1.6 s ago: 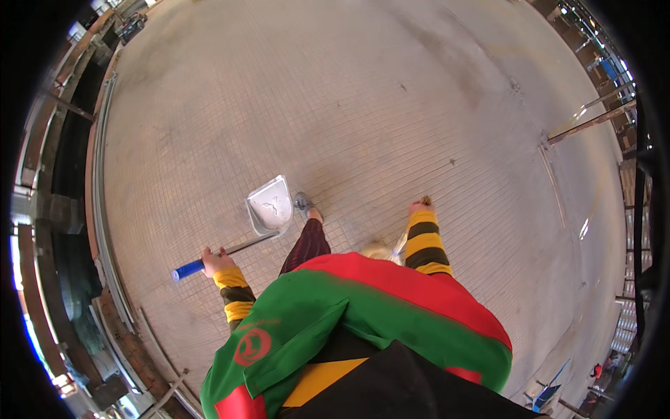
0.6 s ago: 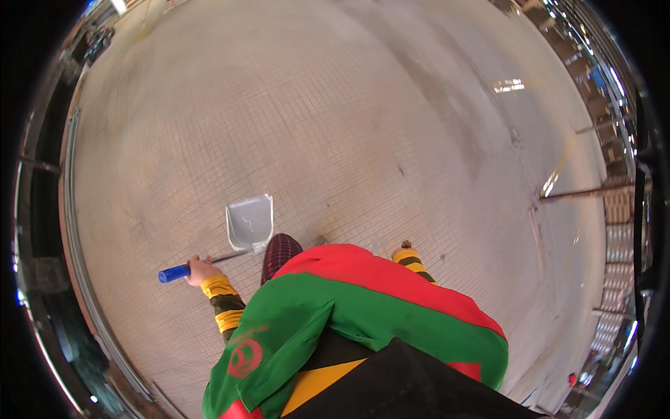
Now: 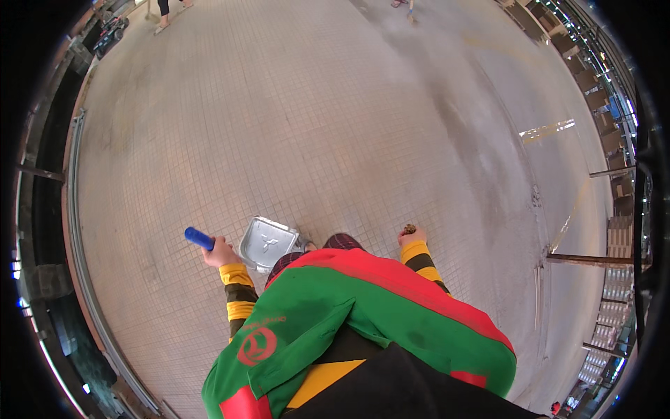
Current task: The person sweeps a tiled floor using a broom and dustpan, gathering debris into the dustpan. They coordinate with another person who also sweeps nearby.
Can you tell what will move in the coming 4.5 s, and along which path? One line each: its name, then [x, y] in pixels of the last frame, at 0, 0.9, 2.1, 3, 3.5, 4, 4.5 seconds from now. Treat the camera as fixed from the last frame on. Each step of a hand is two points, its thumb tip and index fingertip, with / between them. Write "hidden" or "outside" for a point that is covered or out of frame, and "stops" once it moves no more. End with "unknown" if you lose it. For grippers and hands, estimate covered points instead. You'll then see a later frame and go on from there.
metal dustpan with blue grip: [267, 245] [260, 89] [243, 38] outside outside outside outside
straw broom: [409, 229] [344, 74] [317, 27] outside outside outside outside
left hand: [221, 238]/[213, 237] [208, 122]/[205, 124] [195, 45]/[193, 48] outside outside outside outside
right hand: [413, 226]/[410, 223] [359, 64]/[355, 68] [325, 12]/[325, 12] outside outside outside outside

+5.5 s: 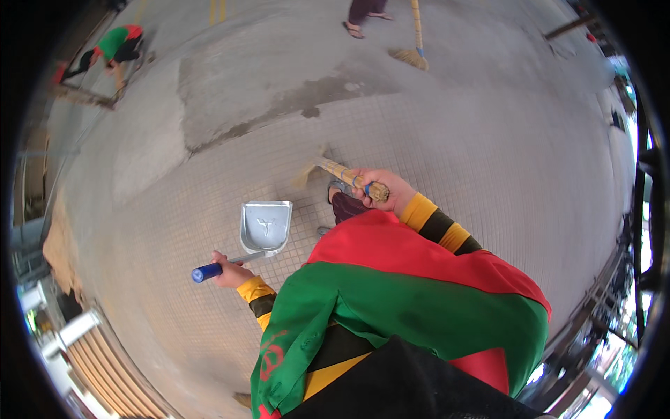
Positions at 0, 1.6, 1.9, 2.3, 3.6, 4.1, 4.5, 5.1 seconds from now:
metal dustpan with blue grip: [265, 229] [313, 21] [350, 2] outside [347, 22] stops
straw broom: [339, 172] [392, 20] [392, 9] [409, 26] [437, 31] [433, 33] [440, 27] [437, 42]
left hand: [213, 252]/[219, 255] outside/[280, 1] outside outside outside outside outside outside
right hand: [365, 184]/[353, 175] [389, 42]/[389, 45] [390, 27]/[390, 30] [398, 41]/[400, 45] [413, 32]/[414, 36] [415, 37]/[415, 41] [418, 30]/[418, 33] [417, 38]/[417, 42]

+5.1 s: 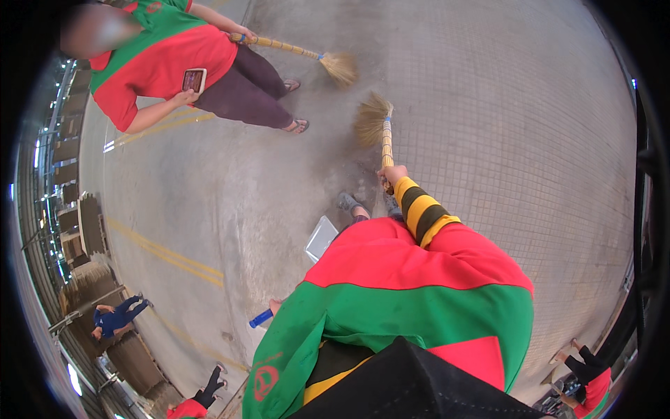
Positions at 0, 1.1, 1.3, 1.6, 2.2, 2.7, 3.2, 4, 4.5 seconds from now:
metal dustpan with blue grip: [321, 239] [331, 232] [334, 227] [326, 220] [319, 217] [329, 184] [363, 137] [417, 187] [487, 180]
straw broom: [386, 144] [388, 134] [360, 149] [379, 132] [374, 118] [397, 87] [401, 61] [420, 63] [421, 40]
left hand: [270, 297]/[276, 299] [261, 275]/[267, 279] [260, 273]/[266, 277] [253, 276]/[259, 279] [255, 248]/[260, 253] [258, 229]/[264, 234] [298, 198]/[300, 204] [423, 235]/[426, 238] [495, 204]/[499, 207]
right hand: [378, 174]/[382, 176] [384, 180]/[387, 180] [369, 186]/[373, 185] [373, 170]/[381, 170] [374, 157]/[377, 157] [388, 112]/[391, 114] [405, 78]/[406, 83] [427, 60]/[431, 61] [423, 31]/[426, 33]

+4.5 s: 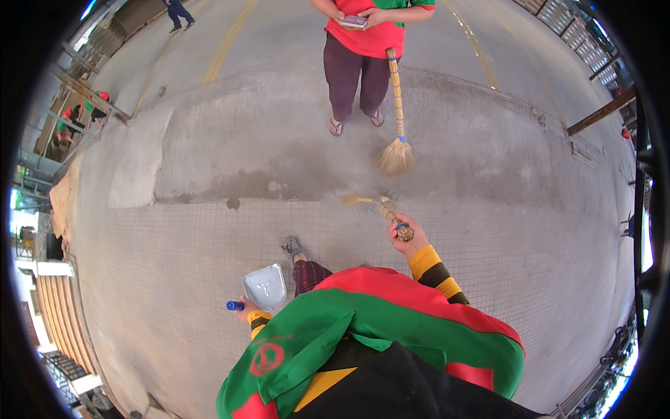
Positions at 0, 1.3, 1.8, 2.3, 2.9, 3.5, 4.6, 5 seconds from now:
metal dustpan with blue grip: [265, 288] [303, 329] [304, 325] [304, 327] [294, 327] [267, 282] [275, 292] [271, 281]
straw broom: [385, 212] [420, 272] [388, 267] [393, 238] [390, 255] [375, 245] [344, 221] [371, 243]
left hand: [242, 295]/[241, 300] [268, 350]/[272, 352] [274, 353]/[279, 354] [276, 357]/[282, 357] [265, 351]/[271, 353] [237, 320]/[241, 322] [218, 324]/[224, 327] [224, 317]/[229, 319]
right hand: [399, 215]/[399, 219] [419, 289]/[422, 288] [421, 294]/[421, 290] [408, 267]/[410, 262] [421, 287]/[425, 284] [392, 275]/[399, 284] [349, 235]/[349, 238] [372, 266]/[373, 267]

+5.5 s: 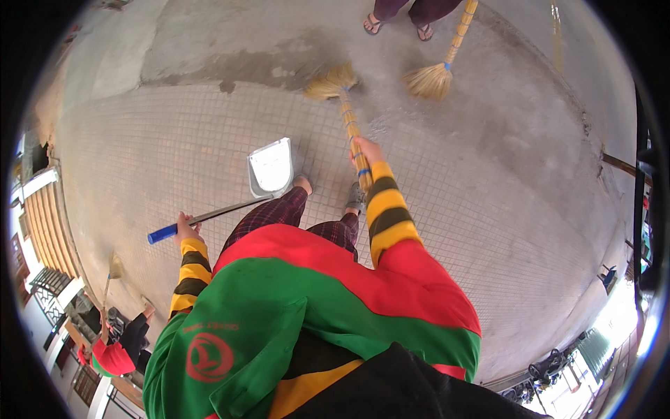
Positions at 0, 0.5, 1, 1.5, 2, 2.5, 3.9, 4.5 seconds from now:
metal dustpan with blue grip: [270, 170] [251, 184] [253, 188] [248, 190] [250, 194] [248, 201] [250, 180] [308, 209]
straw broom: [350, 123] [382, 154] [386, 198] [331, 186] [370, 213] [353, 231] [364, 123] [413, 102]
left hand: [180, 213]/[185, 217] [181, 208]/[184, 213] [190, 205]/[191, 209] [189, 204]/[189, 209] [190, 204]/[190, 210] [195, 216]/[195, 220] [199, 206]/[205, 209] [308, 282]/[311, 282]
right hand: [357, 139]/[355, 143] [390, 173]/[382, 176] [389, 232]/[385, 231] [343, 222]/[347, 210] [365, 266]/[372, 256] [372, 275]/[380, 266] [385, 162]/[395, 152] [430, 111]/[436, 115]

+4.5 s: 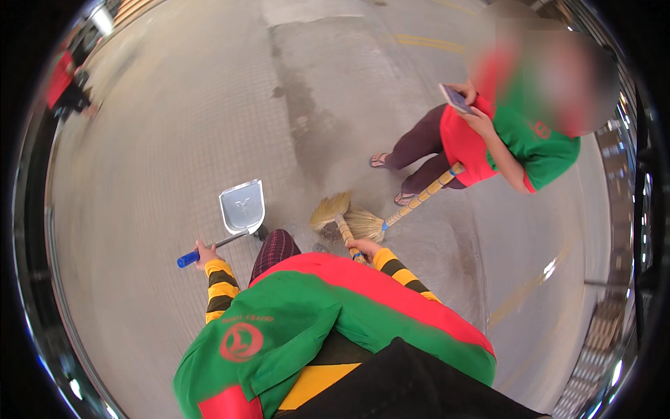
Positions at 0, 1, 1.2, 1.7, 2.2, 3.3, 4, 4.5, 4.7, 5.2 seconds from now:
metal dustpan with blue grip: [242, 208] [235, 308] [244, 302] [261, 372] [260, 274] [258, 253] [250, 258] [255, 258] [258, 259] [257, 265]
straw broom: [343, 227] [372, 189] [347, 191] [345, 180] [330, 191] [340, 177] [335, 182] [332, 188] [321, 176] [276, 184]
left hand: [197, 236]/[197, 239] [219, 331]/[223, 336] [220, 339]/[224, 345] [249, 345]/[255, 350] [241, 337]/[247, 340] [230, 318]/[238, 324] [228, 315]/[237, 322] [229, 313]/[238, 318] [231, 315]/[241, 320] [236, 327]/[247, 332]
right hand: [345, 240]/[347, 246] [381, 210]/[382, 210] [350, 206]/[352, 205] [376, 205]/[378, 207] [340, 198]/[343, 200] [362, 199]/[364, 201] [351, 197]/[353, 198] [346, 201]/[349, 201] [335, 192]/[339, 193] [295, 198]/[300, 196]

